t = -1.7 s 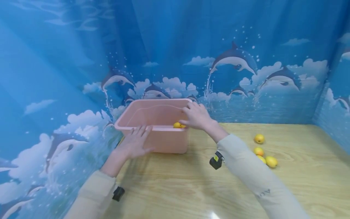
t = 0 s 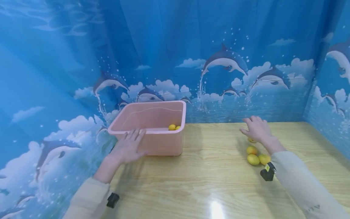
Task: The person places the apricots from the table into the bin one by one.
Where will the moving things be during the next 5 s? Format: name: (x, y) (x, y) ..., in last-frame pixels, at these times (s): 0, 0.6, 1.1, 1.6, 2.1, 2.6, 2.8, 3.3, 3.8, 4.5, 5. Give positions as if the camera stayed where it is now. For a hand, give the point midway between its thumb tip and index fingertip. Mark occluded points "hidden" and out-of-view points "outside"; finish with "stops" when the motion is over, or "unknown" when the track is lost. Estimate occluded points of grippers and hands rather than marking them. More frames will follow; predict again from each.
yellow apricot: (252, 140) (252, 140) (252, 138) (252, 139) (250, 135) (242, 132) (237, 131) (227, 128) (219, 123) (203, 116) (190, 114)
right hand: (242, 126) (250, 133) (251, 138) (251, 139) (250, 135) (242, 133) (237, 132) (227, 129) (219, 124) (203, 117) (189, 115)

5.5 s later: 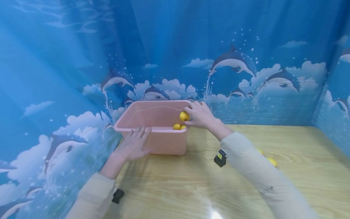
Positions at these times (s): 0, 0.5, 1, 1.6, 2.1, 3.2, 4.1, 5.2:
yellow apricot: (184, 116) (176, 122) (169, 127) stops
yellow apricot with an orange blush: (260, 151) (260, 151) (260, 151) (260, 151) (260, 151) (260, 151) (257, 150) (254, 143)
right hand: (183, 118) (179, 117) (194, 118) (224, 126) (244, 134) (259, 150) (255, 151) (252, 144)

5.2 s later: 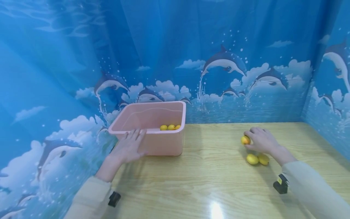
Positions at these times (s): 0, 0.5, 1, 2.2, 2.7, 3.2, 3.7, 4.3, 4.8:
yellow apricot with an orange blush: (246, 140) (237, 134) (227, 129) (192, 117) (180, 117) (175, 120) hidden hidden hidden
right hand: (245, 141) (236, 136) (226, 131) (192, 119) (179, 119) (174, 121) (176, 120) (202, 126) (222, 130)

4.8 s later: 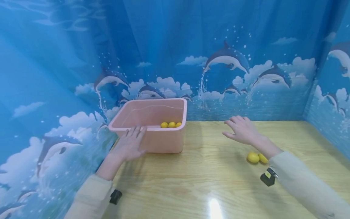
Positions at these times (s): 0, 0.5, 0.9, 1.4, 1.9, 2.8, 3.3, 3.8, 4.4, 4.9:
yellow apricot: (253, 158) (253, 158) (253, 158) (253, 158) (253, 157) (246, 154) (234, 148) (220, 141) (208, 127) (200, 121)
right hand: (224, 129) (240, 137) (247, 144) (250, 154) (251, 157) (244, 154) (232, 150) (217, 143) (206, 130) (198, 123)

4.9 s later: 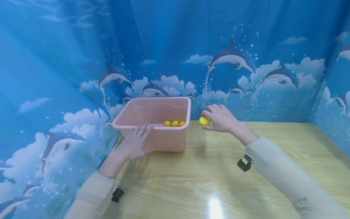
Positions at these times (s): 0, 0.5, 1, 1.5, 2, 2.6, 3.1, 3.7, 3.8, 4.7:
yellow apricot: (205, 120) (192, 114) (180, 116) hidden hidden hidden hidden hidden hidden hidden
right hand: (202, 123) (189, 116) (178, 118) (180, 117) (197, 121) (228, 125) (246, 132) (261, 144) (262, 146) (267, 158)

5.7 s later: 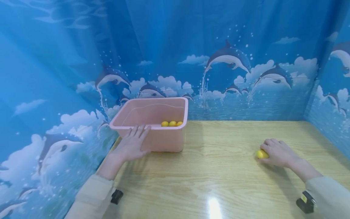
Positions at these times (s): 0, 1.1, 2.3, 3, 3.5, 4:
yellow apricot: (262, 154) (245, 142) (206, 116) (181, 113) (172, 118) hidden
right hand: (261, 156) (243, 144) (205, 119) (180, 115) (171, 118) (185, 118)

